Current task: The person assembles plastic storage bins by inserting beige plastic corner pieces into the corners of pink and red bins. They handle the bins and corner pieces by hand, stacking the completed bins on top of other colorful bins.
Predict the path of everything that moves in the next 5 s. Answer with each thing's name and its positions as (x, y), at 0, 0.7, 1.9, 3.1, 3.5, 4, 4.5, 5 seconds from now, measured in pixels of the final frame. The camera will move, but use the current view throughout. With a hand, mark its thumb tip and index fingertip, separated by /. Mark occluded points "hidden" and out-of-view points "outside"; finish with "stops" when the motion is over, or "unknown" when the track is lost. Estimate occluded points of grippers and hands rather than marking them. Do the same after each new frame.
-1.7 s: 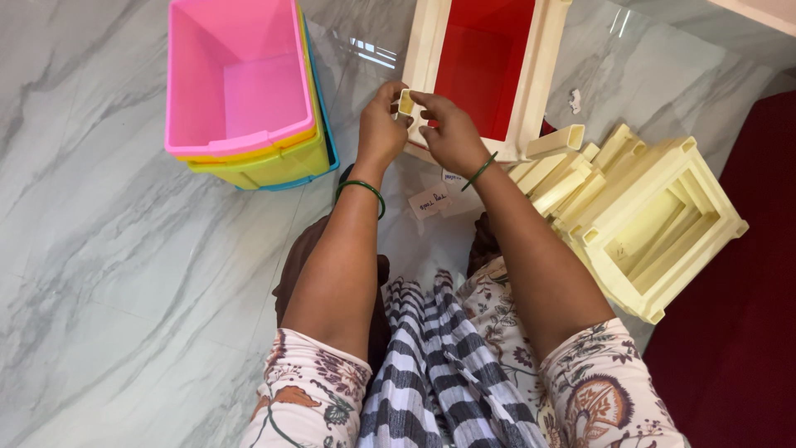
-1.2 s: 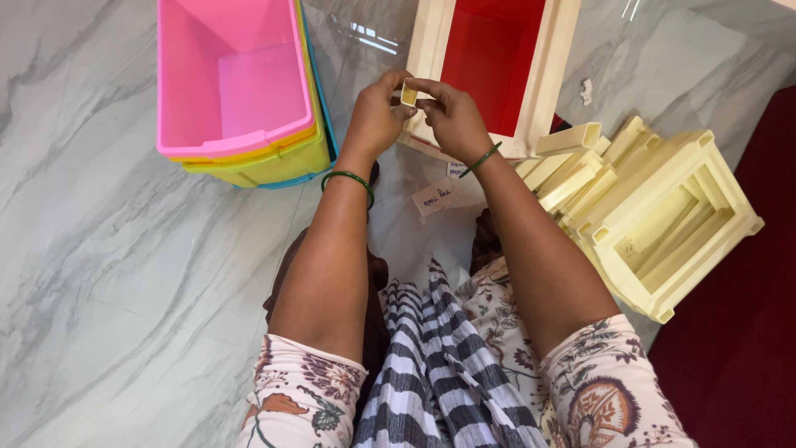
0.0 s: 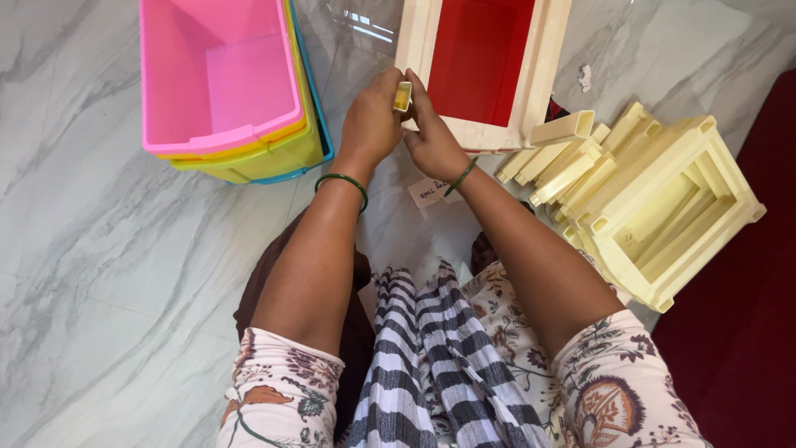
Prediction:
beige corner post: (403, 100) (389, 103) (384, 109) (374, 118) (502, 85) (708, 112) (564, 162) (553, 171)
left hand: (397, 106)/(397, 85) (394, 133)/(382, 98) (391, 129)/(385, 103) (400, 109)/(388, 94) (523, 90)/(515, 67) (658, 148)/(679, 109) (550, 184)/(551, 172) (532, 199)/(529, 181)
right hand: (404, 134)/(410, 68) (376, 116)/(380, 84) (375, 120)/(380, 87) (382, 122)/(379, 90) (520, 107)/(551, 62) (705, 110)/(709, 99) (561, 187)/(556, 174) (543, 196)/(541, 193)

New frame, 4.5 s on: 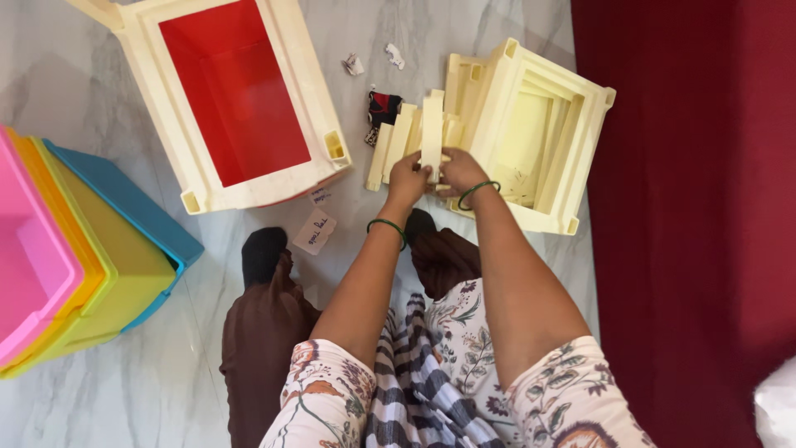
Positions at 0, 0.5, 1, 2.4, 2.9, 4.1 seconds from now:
beige corner post: hidden hidden hidden (357, 133) (350, 153) (355, 130)
left hand: (431, 166)/(429, 151) (432, 182)/(423, 163) (426, 165)/(420, 151) (354, 163)/(338, 133) (349, 168)/(336, 136) (360, 159)/(342, 131)
right hand: (440, 166)/(433, 152) (436, 177)/(437, 171) (424, 158)/(423, 142) (337, 157)/(341, 129) (330, 176)/(331, 148) (352, 154)/(347, 119)

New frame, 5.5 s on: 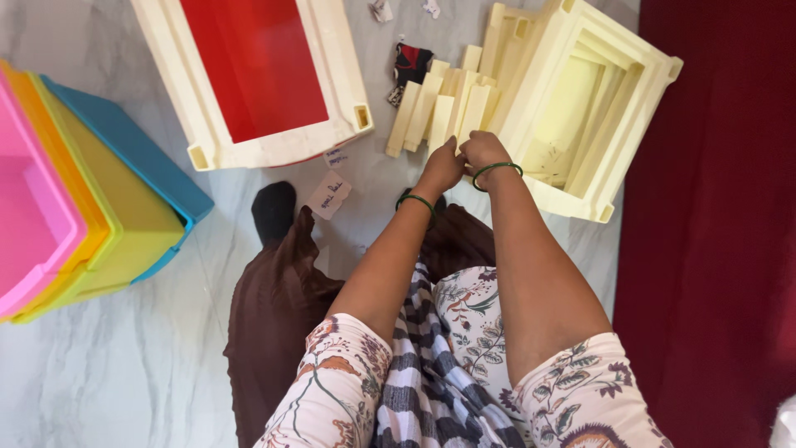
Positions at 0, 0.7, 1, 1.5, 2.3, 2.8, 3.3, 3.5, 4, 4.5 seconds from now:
beige corner post: (474, 115) (430, 109) (430, 109) (430, 109) hidden hidden hidden hidden hidden hidden
left hand: (462, 155)/(450, 136) (413, 176)/(417, 166) (377, 177)/(377, 160) (274, 248)/(264, 249) (240, 290)/(207, 294) (224, 295)/(195, 300) (201, 302)/(171, 319) (212, 295)/(180, 310) (215, 271)/(168, 316) (211, 272)/(158, 307)
right hand: (462, 148)/(460, 141) (396, 176)/(398, 153) (348, 169)/(356, 146) (314, 199)/(306, 160) unknown

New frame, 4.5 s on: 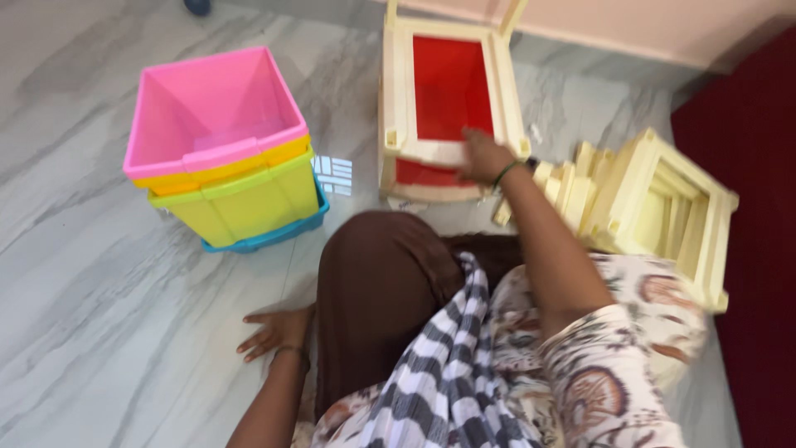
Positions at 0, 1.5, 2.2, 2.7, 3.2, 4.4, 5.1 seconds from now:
beige corner post: (392, 12) outside outside outside outside outside (558, 64)
left hand: (302, 300)/(242, 320) (375, 18)/(358, 0) (379, 13)/outside (382, 13)/outside (381, 14)/outside (388, 4)/outside (540, 107)/(532, 76)
right hand: (461, 177)/(466, 127) (393, 52)/(393, 23) (390, 57)/(385, 19) (391, 59)/(387, 17) (391, 60)/(388, 16) (396, 36)/(396, 2) (535, 124)/(554, 90)

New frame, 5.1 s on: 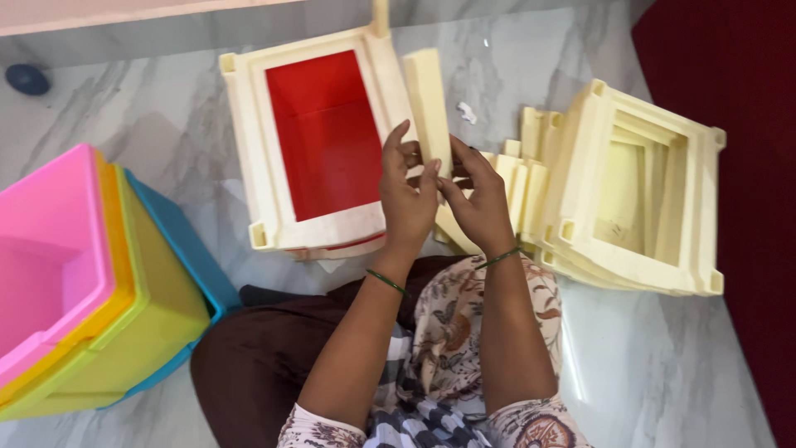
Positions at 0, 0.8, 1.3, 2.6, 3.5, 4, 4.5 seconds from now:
beige corner post: (429, 112) (517, 176) (522, 180) hidden hidden hidden hidden
beige corner post: (381, 16) (381, 16) hidden outside outside stops
left hand: (434, 162)/(409, 125) (508, 207)/(502, 181) (507, 202)/(511, 192) (366, 38)/(347, 11) (364, 8)/outside stops
right hand: (437, 182)/(448, 132) (515, 213)/(529, 180) (521, 216)/(529, 184) (384, 62)/(385, 16) (374, 59)/(360, 9) stops

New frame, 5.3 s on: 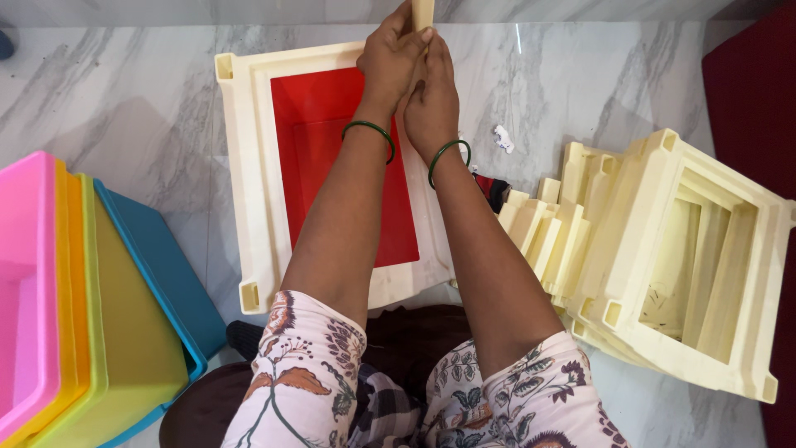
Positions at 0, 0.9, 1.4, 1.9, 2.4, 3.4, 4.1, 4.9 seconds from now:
beige corner post: (423, 19) (416, 24) (439, 29) (586, 166) (568, 217) hidden hidden hidden
beige frame with red bin: (342, 171) (342, 171) (342, 171) (342, 171) (342, 171) (342, 171) (335, 98) (343, 102)
left hand: (428, 31)/(411, 2) (424, 27)/outside (447, 49)/(454, 41) (562, 212)/(562, 183) (556, 238)/(556, 234) (268, 259)/(236, 248) (281, 221)/(259, 196) (275, 221)/(269, 210)
right hand: (428, 89)/(433, 27) (425, 81)/(431, 25) (454, 87)/(466, 42) (554, 215)/(580, 199) (541, 240)/(555, 241) (446, 233)/(475, 201) (445, 185)/(456, 156) (450, 194)/(454, 177)

